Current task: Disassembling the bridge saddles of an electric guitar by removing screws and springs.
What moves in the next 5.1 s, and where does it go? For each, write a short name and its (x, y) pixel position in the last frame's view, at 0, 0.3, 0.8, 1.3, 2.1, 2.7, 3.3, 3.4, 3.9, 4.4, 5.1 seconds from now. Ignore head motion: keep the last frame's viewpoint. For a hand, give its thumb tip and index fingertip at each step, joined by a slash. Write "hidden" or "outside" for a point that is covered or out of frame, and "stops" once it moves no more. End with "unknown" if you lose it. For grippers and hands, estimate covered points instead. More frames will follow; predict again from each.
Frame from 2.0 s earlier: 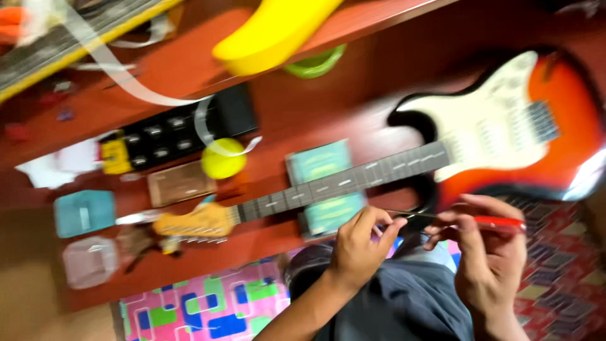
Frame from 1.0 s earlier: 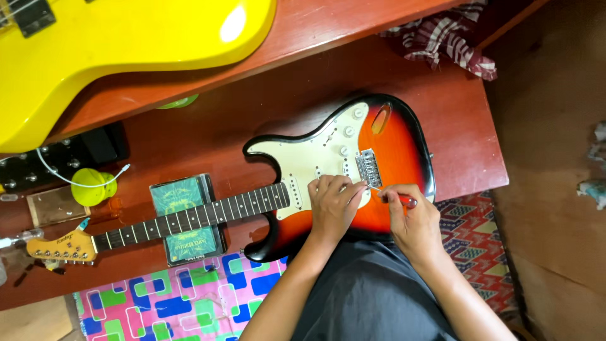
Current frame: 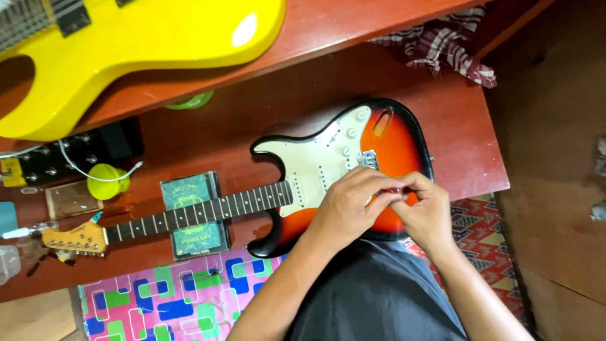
red-handled screwdriver: (388, 193) (383, 185) (384, 179) (379, 187) (382, 186) (379, 187) (386, 179) (384, 184) (388, 180) (385, 177) (384, 183)
left hand: (396, 194)/(403, 185) (399, 187)/(385, 183) (395, 184)/(389, 176) (393, 185)/(384, 180) (388, 193)/(391, 181) (391, 192)/(383, 184) (401, 191)/(393, 174) (398, 186)/(397, 174) (405, 179)/(394, 173) (403, 183)/(389, 166) (400, 184)/(383, 177)
right hand: (387, 195)/(390, 183) (384, 192)/(380, 174) (385, 186)/(389, 176) (379, 192)/(389, 171) (376, 193)/(382, 185) (375, 192)/(376, 180) (389, 189)/(392, 166) (388, 190)/(393, 169) (385, 189)/(382, 175) (386, 183)/(384, 171) (377, 192)/(376, 179)

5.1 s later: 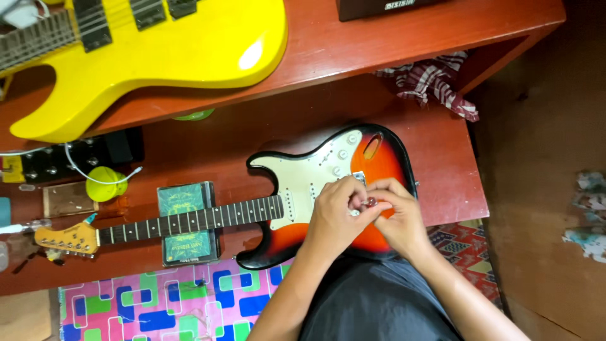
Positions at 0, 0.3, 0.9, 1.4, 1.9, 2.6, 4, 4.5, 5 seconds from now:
red-handled screwdriver: (368, 203) (361, 199) (371, 197) (366, 197) (364, 200) (369, 197) (373, 193) (384, 197) (382, 190)
left hand: (382, 205)/(367, 198) (373, 201)/(363, 193) (378, 208)/(380, 193) (374, 205)/(370, 195) (375, 213)/(365, 200) (379, 207)/(375, 187) (358, 216)/(360, 207) (356, 209)/(356, 207) (359, 209)/(358, 208)
right hand: (362, 211)/(363, 198) (359, 209)/(362, 196) (376, 211)/(376, 190) (372, 207)/(376, 195) (369, 211)/(367, 190) (370, 202)/(365, 193) (370, 200)/(366, 186) (374, 201)/(377, 183) (378, 194)/(378, 177)

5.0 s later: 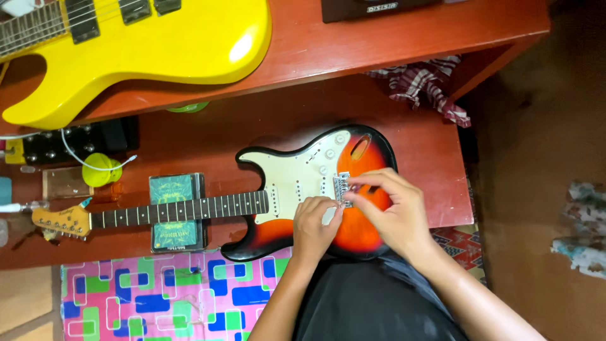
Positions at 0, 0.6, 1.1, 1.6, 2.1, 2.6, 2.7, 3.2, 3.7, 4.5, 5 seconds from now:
red-handled screwdriver: (354, 191) (279, 257) (122, 322) (57, 268) outside outside outside (40, 335) (166, 315) (356, 199) (353, 189)
small metal screw: (340, 203) (254, 253) (113, 320) (32, 280) outside hidden hidden hidden hidden hidden hidden
left hand: (340, 208)/(338, 207) (256, 261)/(257, 252) (108, 328)/(116, 315) (31, 290)/(37, 282) outside outside outside (55, 323)/(75, 310) (195, 285)/(198, 278) (330, 192)/(331, 188) (346, 186)/(358, 175)
right hand: (350, 195)/(351, 178) (263, 269)/(255, 251) (108, 332)/(103, 326) (48, 278)/(49, 277) outside outside outside (29, 330)/(56, 306) (156, 318)/(166, 305) (356, 197)/(356, 196) (348, 188)/(345, 186)

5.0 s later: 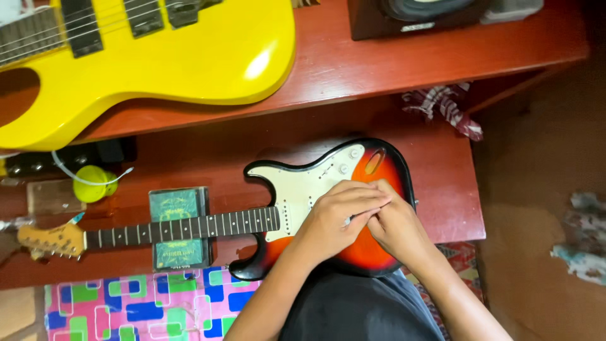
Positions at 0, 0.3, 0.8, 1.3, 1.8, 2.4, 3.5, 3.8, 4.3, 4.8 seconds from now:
red-handled screwdriver: (374, 205) (374, 199) (366, 188) (372, 191) (373, 186) (364, 187) (367, 193) (369, 187) (361, 189) (365, 190)
left hand: (373, 206)/(387, 196) (374, 203)/(384, 193) (370, 195)/(373, 184) (377, 198)/(380, 189) (378, 193)/(378, 185) (383, 192)/(366, 187) (378, 199)/(374, 188) (377, 197)/(377, 185) (374, 194)/(364, 187) (382, 197)/(367, 187)
right hand: (368, 203)/(364, 201) (367, 204)/(368, 185) (367, 198)/(366, 173) (369, 204)/(368, 183) (366, 198)/(364, 182) (359, 198)/(358, 186) (365, 201)/(363, 188) (372, 201)/(371, 176) (362, 201)/(362, 188) (363, 198)/(359, 183)

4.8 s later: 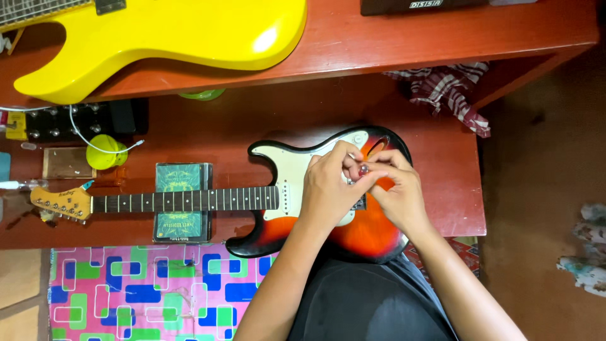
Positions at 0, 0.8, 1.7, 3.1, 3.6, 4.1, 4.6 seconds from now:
red-handled screwdriver: (363, 170) (366, 171) (369, 164) (368, 167) (377, 167) (373, 176) (369, 173)
left hand: (377, 175)/(364, 164) (379, 178)/(371, 163) (374, 171)/(370, 160) (371, 174)/(372, 162) (343, 180)/(354, 168) (350, 189)/(351, 187) (351, 185)/(351, 186)
right hand: (361, 181)/(358, 165) (362, 179)/(361, 166) (367, 180)/(370, 155) (368, 186)/(368, 154) (368, 176)/(369, 162) (366, 178)/(367, 169) (366, 177)/(373, 153)

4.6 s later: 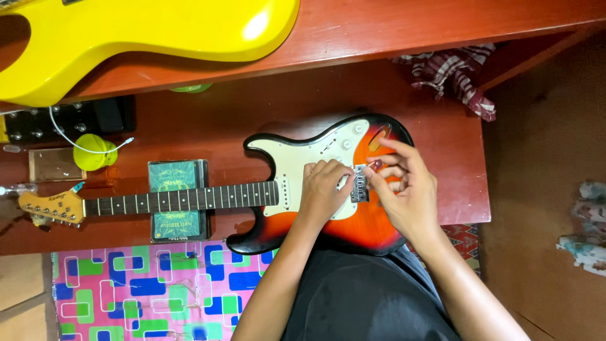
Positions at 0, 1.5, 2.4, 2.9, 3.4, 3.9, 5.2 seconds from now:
red-handled screwdriver: (372, 166) (385, 191) (378, 194) (372, 193) (380, 192) (372, 194) (363, 191)
left hand: (353, 176)/(352, 177) (209, 181)/(218, 178) (348, 197)/(348, 194) (346, 196)/(348, 192) (373, 196)/(380, 189) (373, 196)/(379, 180) (382, 191)/(367, 184)
right hand: (369, 170)/(376, 145) (396, 189)/(398, 181) (383, 189)/(378, 190) (371, 194)/(368, 191) (370, 202)/(374, 177) (373, 199)/(376, 169) (367, 197)/(367, 186)

